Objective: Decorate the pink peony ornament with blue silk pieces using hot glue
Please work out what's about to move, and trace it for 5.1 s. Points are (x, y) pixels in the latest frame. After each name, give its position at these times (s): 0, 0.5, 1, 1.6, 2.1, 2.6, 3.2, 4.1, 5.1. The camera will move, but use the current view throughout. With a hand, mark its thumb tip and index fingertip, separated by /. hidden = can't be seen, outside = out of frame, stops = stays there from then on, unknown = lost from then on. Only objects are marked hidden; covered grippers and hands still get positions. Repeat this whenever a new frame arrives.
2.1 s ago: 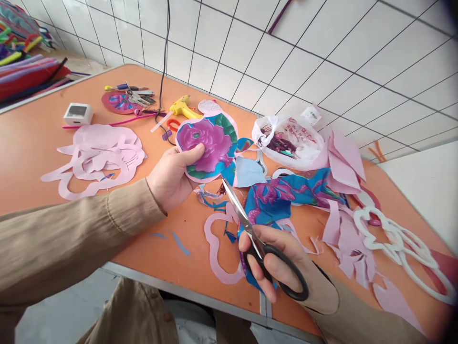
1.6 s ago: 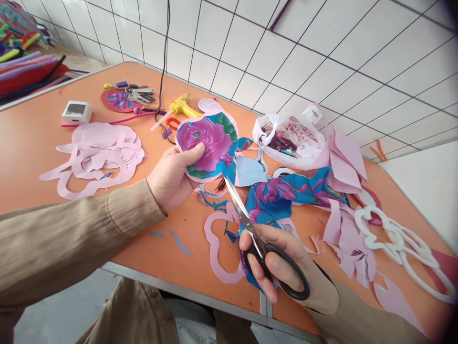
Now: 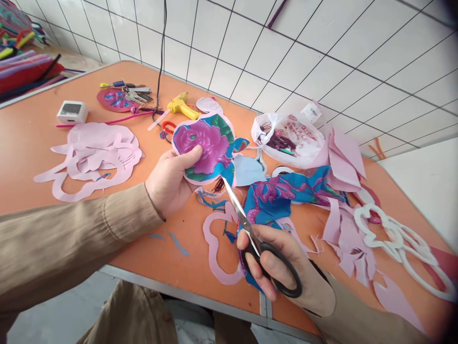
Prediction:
black-handled scissors: (247, 226) (246, 228) (246, 228) (249, 231) (249, 232) stops
left hand: (204, 146)/(210, 136) (203, 148)/(210, 142) (204, 150)/(211, 146) (203, 148)/(210, 144) (205, 149)/(212, 148) (205, 151)/(214, 147) (208, 149)/(212, 149) stops
right hand: (255, 248)/(239, 250) (253, 253)/(238, 252) (259, 257)/(238, 256) (267, 260)/(240, 259) (269, 257)/(240, 256) (267, 255)/(239, 257) (278, 259)/(242, 259) (283, 266)/(243, 265) (281, 262)/(241, 269)

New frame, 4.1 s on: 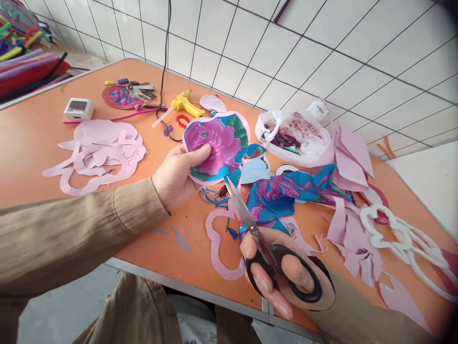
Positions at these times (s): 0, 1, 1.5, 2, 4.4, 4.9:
right hand: (286, 260)/(246, 261) (284, 256)/(243, 264) (282, 256)/(244, 264) (275, 254)/(240, 264) unknown

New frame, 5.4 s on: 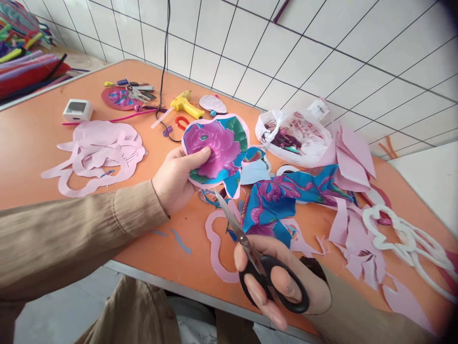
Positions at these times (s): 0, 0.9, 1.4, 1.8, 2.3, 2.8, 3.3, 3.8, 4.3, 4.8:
pink and blue peony ornament: (215, 150) (210, 145) (209, 144) (209, 143) (210, 144) (209, 143) (210, 144) (209, 144) (215, 152) (217, 153)
black-handled scissors: hidden (264, 255) (267, 233) (263, 235) (262, 236) (264, 234) (263, 238) (264, 234) (258, 233) (255, 232)
left hand: (212, 149)/(214, 151) (205, 142)/(210, 139) (203, 143)/(210, 136) (202, 143)/(211, 134) (203, 142)/(212, 136) (203, 142)/(212, 135) (203, 142)/(211, 135) (202, 143)/(211, 135) (207, 150)/(218, 145) (210, 152)/(216, 150)

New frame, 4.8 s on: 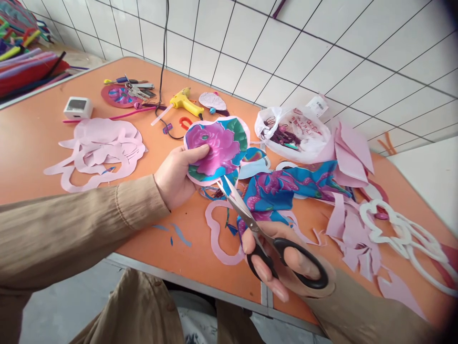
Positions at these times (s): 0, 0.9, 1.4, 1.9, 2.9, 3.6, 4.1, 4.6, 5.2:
pink and blue peony ornament: (216, 149) (216, 149) (215, 148) (215, 149) (215, 145) (223, 150) (225, 152) (222, 161) (224, 167)
black-handled scissors: (253, 225) (251, 226) (251, 225) (250, 226) (312, 226) (295, 209) (315, 200) (314, 219) (313, 245)
left hand: (209, 148)/(215, 145) (211, 148)/(216, 142) (209, 148)/(214, 145) (209, 147)/(214, 143) (213, 141)/(220, 139) (221, 142)/(221, 145) (223, 144)/(219, 150) (220, 154)/(224, 156) (225, 161)/(226, 161)
right hand: (276, 245)/(248, 249) (270, 251)/(246, 253) (268, 249)/(246, 256) (273, 253)/(246, 257) (303, 268)/(278, 232) (288, 233)/(273, 206) (295, 217)/(294, 192) unknown

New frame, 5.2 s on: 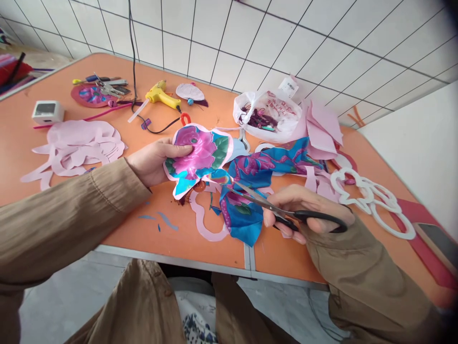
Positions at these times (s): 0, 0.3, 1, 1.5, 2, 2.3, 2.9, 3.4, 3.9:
pink and blue peony ornament: (198, 154) (199, 156) (201, 157) (204, 158) (207, 163) (210, 157) (208, 154) (197, 141) (199, 143)
black-handled scissors: (278, 210) (272, 209) (271, 211) (279, 167) (246, 154) (248, 149) (249, 147) (280, 188) (274, 192)
left hand: (198, 148)/(200, 149) (198, 152)/(200, 152) (197, 153)/(201, 155) (205, 154)/(202, 159) (213, 165)/(209, 164) (216, 180)/(208, 171) (210, 178)/(203, 172) (203, 170)/(196, 162) (204, 168)/(199, 162)
right hand: (309, 226)/(268, 225) (304, 222)/(265, 225) (310, 222)/(267, 229) (277, 207)/(258, 181) (220, 172)/(234, 155) (223, 166)/(235, 157) (229, 166)/(236, 157) (307, 203)/(264, 204) (291, 207)/(264, 208)

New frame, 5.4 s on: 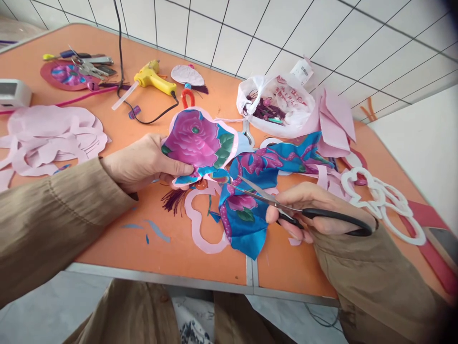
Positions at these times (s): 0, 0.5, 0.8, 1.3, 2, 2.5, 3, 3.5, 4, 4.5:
pink and blue peony ornament: (199, 142) (196, 151) (196, 154) stops
black-handled scissors: (276, 204) (256, 189) (254, 186) (253, 187) (250, 187) stops
left hand: (199, 174)/(191, 164) (199, 175)/(186, 174) (198, 176)/(186, 173) (198, 176)/(189, 175) stops
right hand: (312, 223)/(269, 222) (270, 183)/(248, 177) (268, 178)/(248, 172) (268, 174)/(251, 172) (268, 176)/(245, 174) (265, 180)/(242, 176) (264, 180)/(245, 177) (269, 180)/(246, 177) stops

